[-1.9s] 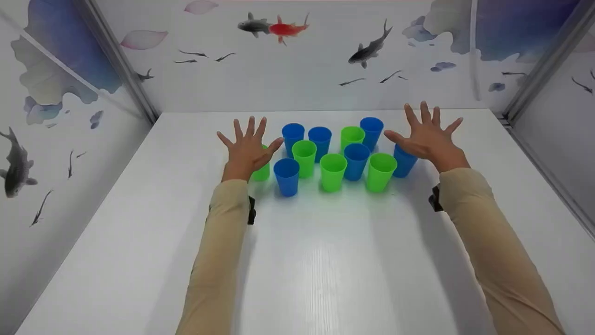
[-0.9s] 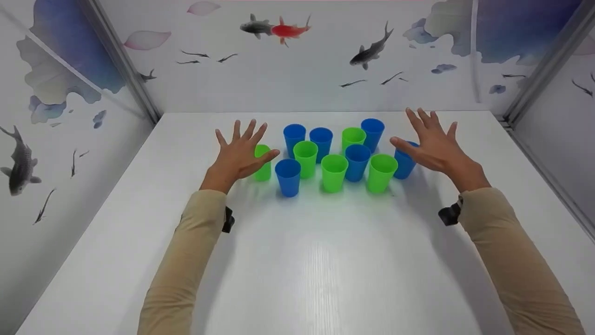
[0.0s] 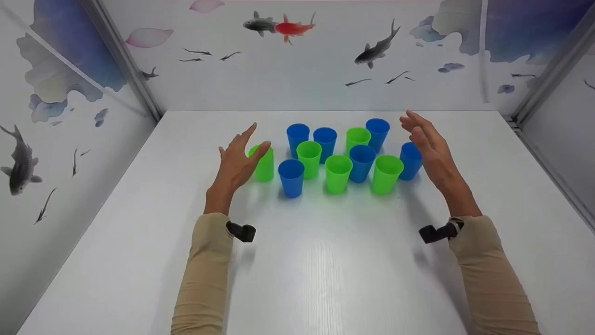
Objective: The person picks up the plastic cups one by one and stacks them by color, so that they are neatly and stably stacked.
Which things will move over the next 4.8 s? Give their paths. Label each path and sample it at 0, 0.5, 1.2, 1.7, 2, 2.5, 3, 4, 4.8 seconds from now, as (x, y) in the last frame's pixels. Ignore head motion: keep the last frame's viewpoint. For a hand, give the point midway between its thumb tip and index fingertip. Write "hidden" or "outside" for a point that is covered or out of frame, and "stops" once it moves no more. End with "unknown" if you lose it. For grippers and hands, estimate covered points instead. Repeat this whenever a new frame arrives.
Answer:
green plastic cup: (387, 175) (387, 175) (387, 175) (387, 175) (387, 175) (385, 175) (386, 174) (388, 150) (360, 134)
left hand: (269, 137) (261, 146) (260, 151) (266, 154) stops
right hand: (414, 122) (408, 131) (395, 143) (388, 150) (384, 158) (384, 162) (385, 162) (389, 138) (359, 122)

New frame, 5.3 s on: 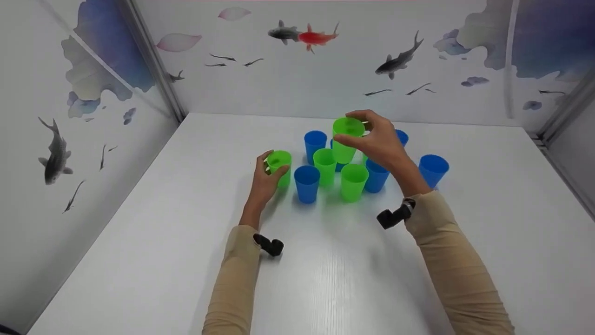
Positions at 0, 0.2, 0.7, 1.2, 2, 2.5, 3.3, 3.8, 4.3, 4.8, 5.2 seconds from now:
green plastic cup: (347, 140) (337, 134) (307, 127) (286, 134) (278, 149) (279, 161) stops
right hand: (344, 127) (335, 122) (305, 114) (283, 126) (278, 136) (280, 138) (307, 132) (326, 146) (348, 152) (366, 151) (369, 155)

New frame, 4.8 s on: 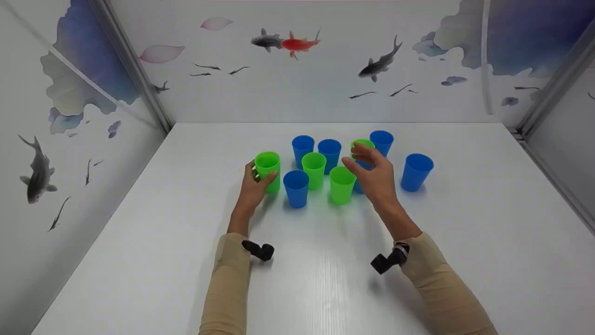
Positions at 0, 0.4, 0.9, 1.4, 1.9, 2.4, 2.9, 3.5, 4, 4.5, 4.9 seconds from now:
green plastic cup: (341, 185) (341, 185) (341, 185) (340, 186) (336, 186) (334, 187) (334, 187) (332, 187) (332, 188) (330, 175) (321, 153)
right hand: (353, 153) (355, 156) (349, 162) (345, 166) (340, 169) (338, 171) (336, 174) (334, 175) (335, 176) (333, 164) (322, 143)

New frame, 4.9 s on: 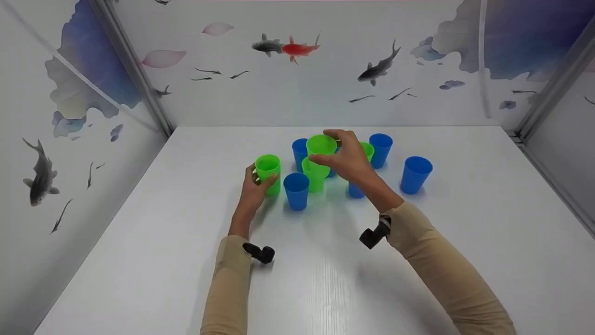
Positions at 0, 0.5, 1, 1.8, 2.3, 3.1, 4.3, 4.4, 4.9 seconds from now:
green plastic cup: (321, 155) (303, 155) (286, 146) (269, 151) (268, 166) stops
right hand: (321, 146) (303, 143) (287, 137) (272, 140) (274, 147) (305, 144) (323, 158) (323, 159) (321, 165)

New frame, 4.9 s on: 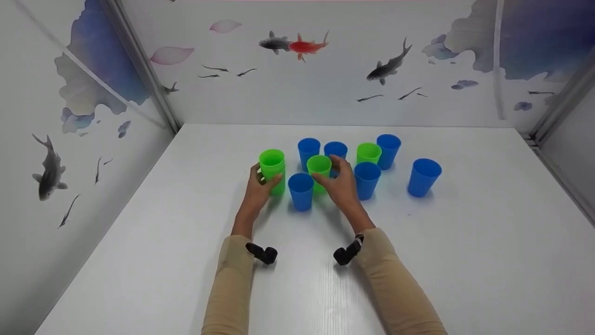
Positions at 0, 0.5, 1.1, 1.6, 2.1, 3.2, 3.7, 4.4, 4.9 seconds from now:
green plastic cup: (319, 174) (318, 174) (322, 168) (324, 154) (309, 137) (268, 145) (269, 153) (272, 161) (272, 161)
right hand: (326, 165) (325, 168) (329, 159) (330, 143) (315, 125) (274, 135) (275, 137) (316, 123) (355, 123)

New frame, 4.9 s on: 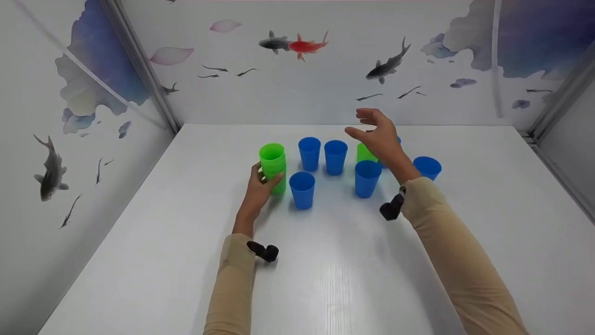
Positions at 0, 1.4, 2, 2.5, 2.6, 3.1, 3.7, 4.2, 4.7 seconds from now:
green plastic cup: (365, 154) (365, 154) (365, 154) (366, 151) (366, 151) (366, 150) (358, 145) (344, 135) (314, 132)
right hand: (355, 122) (376, 144) (369, 143) (367, 144) (367, 144) (368, 140) (359, 128) (343, 118) (312, 116)

